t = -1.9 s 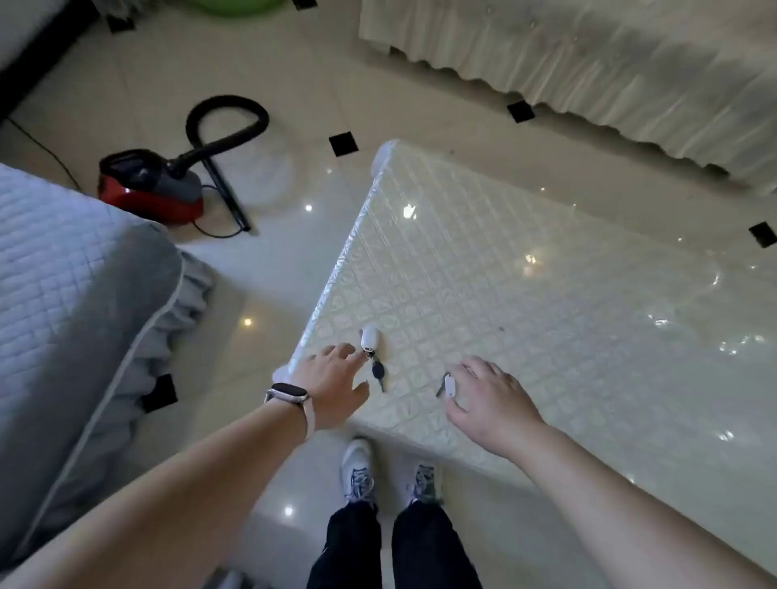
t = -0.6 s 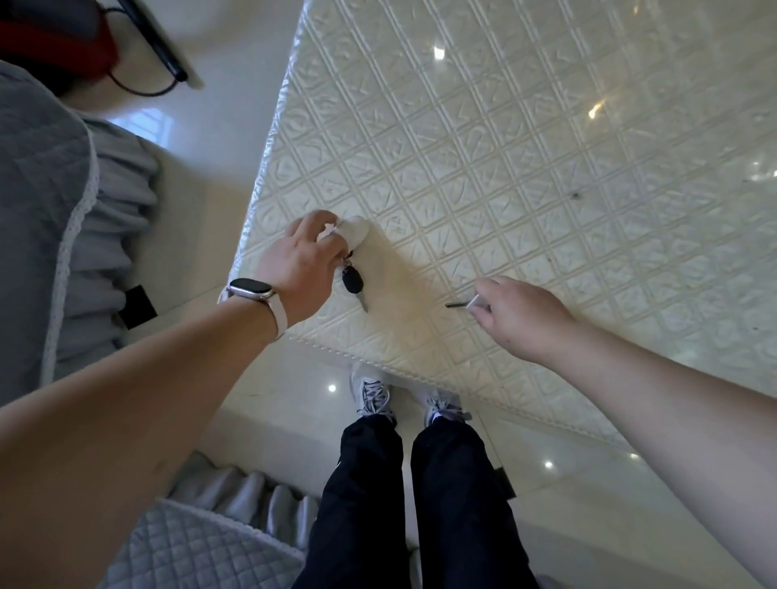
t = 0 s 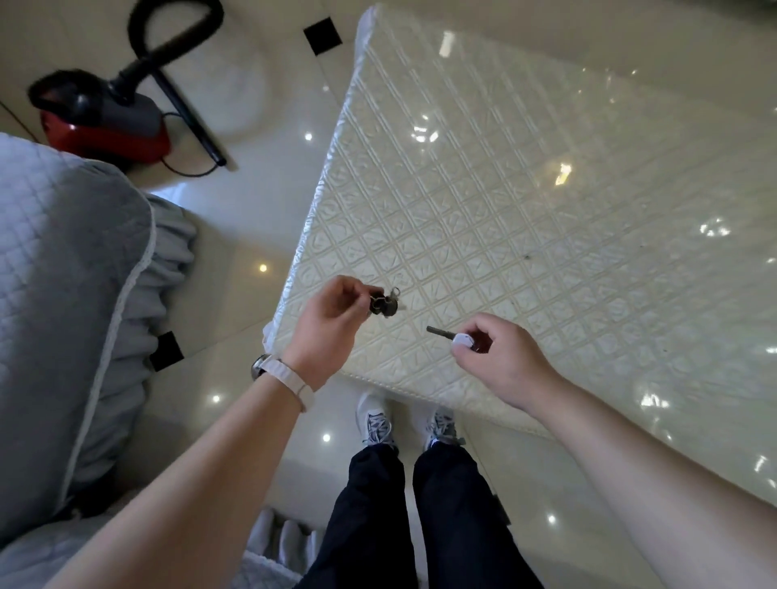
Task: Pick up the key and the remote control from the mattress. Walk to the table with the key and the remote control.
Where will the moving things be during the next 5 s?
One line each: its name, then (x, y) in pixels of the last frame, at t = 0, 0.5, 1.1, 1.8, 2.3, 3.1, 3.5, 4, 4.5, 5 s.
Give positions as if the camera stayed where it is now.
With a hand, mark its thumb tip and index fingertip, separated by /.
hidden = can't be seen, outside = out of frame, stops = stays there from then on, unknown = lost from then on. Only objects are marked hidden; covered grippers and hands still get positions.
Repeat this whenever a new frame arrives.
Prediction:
black-headed key with white remote fob: (382, 302) (320, 354) (526, 577) outside hidden hidden hidden hidden hidden hidden
small key with white tag: (456, 338) (563, 379) hidden hidden hidden hidden hidden hidden hidden hidden
left hand: (363, 297)/(365, 302) (321, 282)/(308, 285) (567, 461)/(621, 534) unknown
right hand: (453, 342)/(458, 348) (518, 342)/(519, 347) outside unknown

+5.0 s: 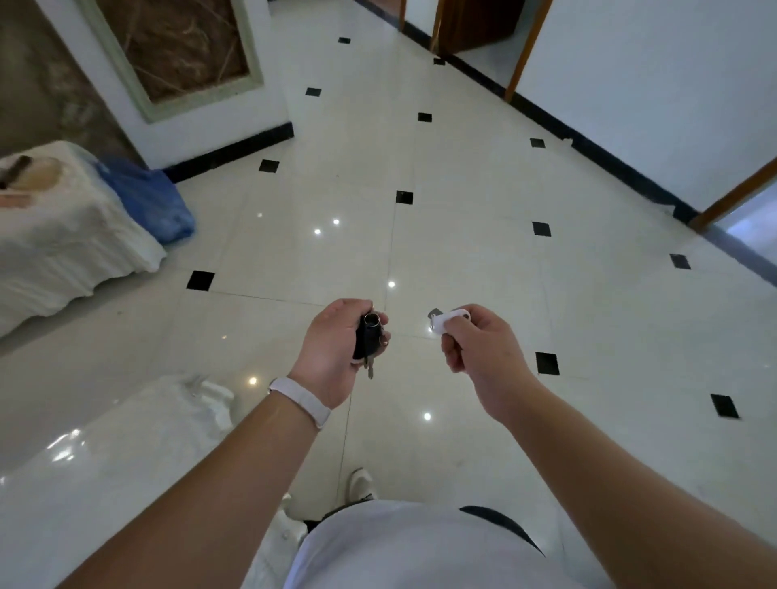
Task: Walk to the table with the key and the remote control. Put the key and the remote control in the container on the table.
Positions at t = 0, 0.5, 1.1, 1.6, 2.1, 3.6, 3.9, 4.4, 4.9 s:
black-headed key with white remote fob: (368, 339) (238, 284) (209, 170) (122, 140) outside outside outside outside (12, 173)
small key with white tag: (447, 321) (311, 230) (253, 110) (161, 91) (12, 29) outside outside outside (43, 165)
left hand: (369, 308)/(371, 313) (229, 254)/(235, 261) (201, 148)/(206, 157) (112, 125)/(115, 127) outside outside outside outside (19, 169)/(18, 170)
right hand: (440, 326)/(442, 332) (308, 240)/(311, 240) (251, 122)/(256, 118) (168, 103)/(163, 97) (23, 44)/(8, 34) outside outside outside (41, 166)/(48, 167)

